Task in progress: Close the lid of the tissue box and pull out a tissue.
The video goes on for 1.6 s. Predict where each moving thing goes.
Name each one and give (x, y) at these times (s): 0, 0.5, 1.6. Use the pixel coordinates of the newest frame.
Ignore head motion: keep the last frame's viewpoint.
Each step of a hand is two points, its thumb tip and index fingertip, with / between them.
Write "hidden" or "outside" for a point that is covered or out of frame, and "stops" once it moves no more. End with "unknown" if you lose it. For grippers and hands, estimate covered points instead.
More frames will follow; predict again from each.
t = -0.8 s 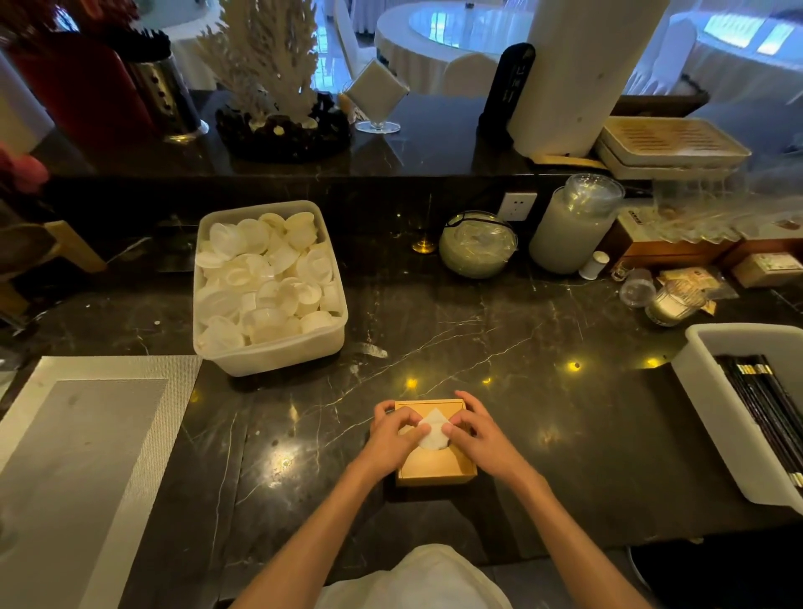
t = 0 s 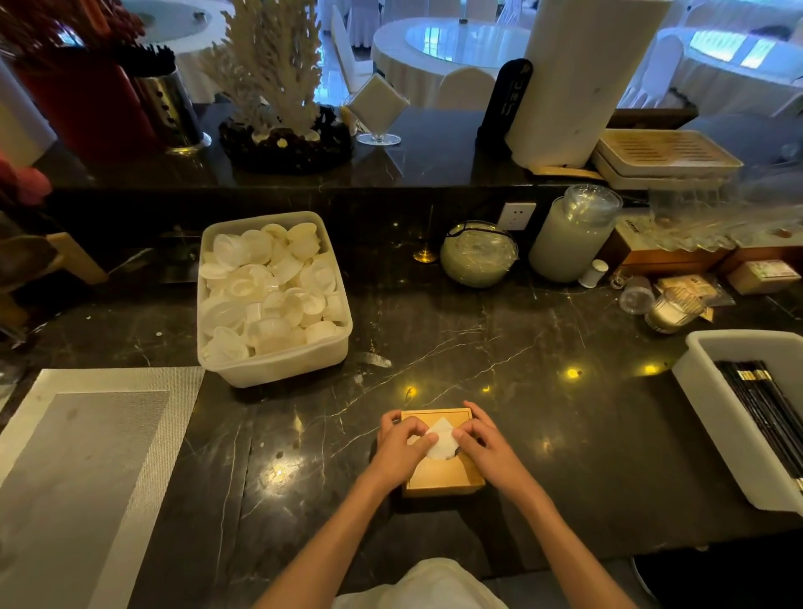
square wooden tissue box: (442, 456) (442, 456) (434, 323)
white tissue: (442, 439) (441, 440) (433, 312)
left hand: (434, 433)/(431, 439) (432, 428)/(430, 427) (407, 301)/(405, 316)
right hand: (452, 433)/(450, 444) (455, 427)/(448, 433) (468, 300)/(442, 305)

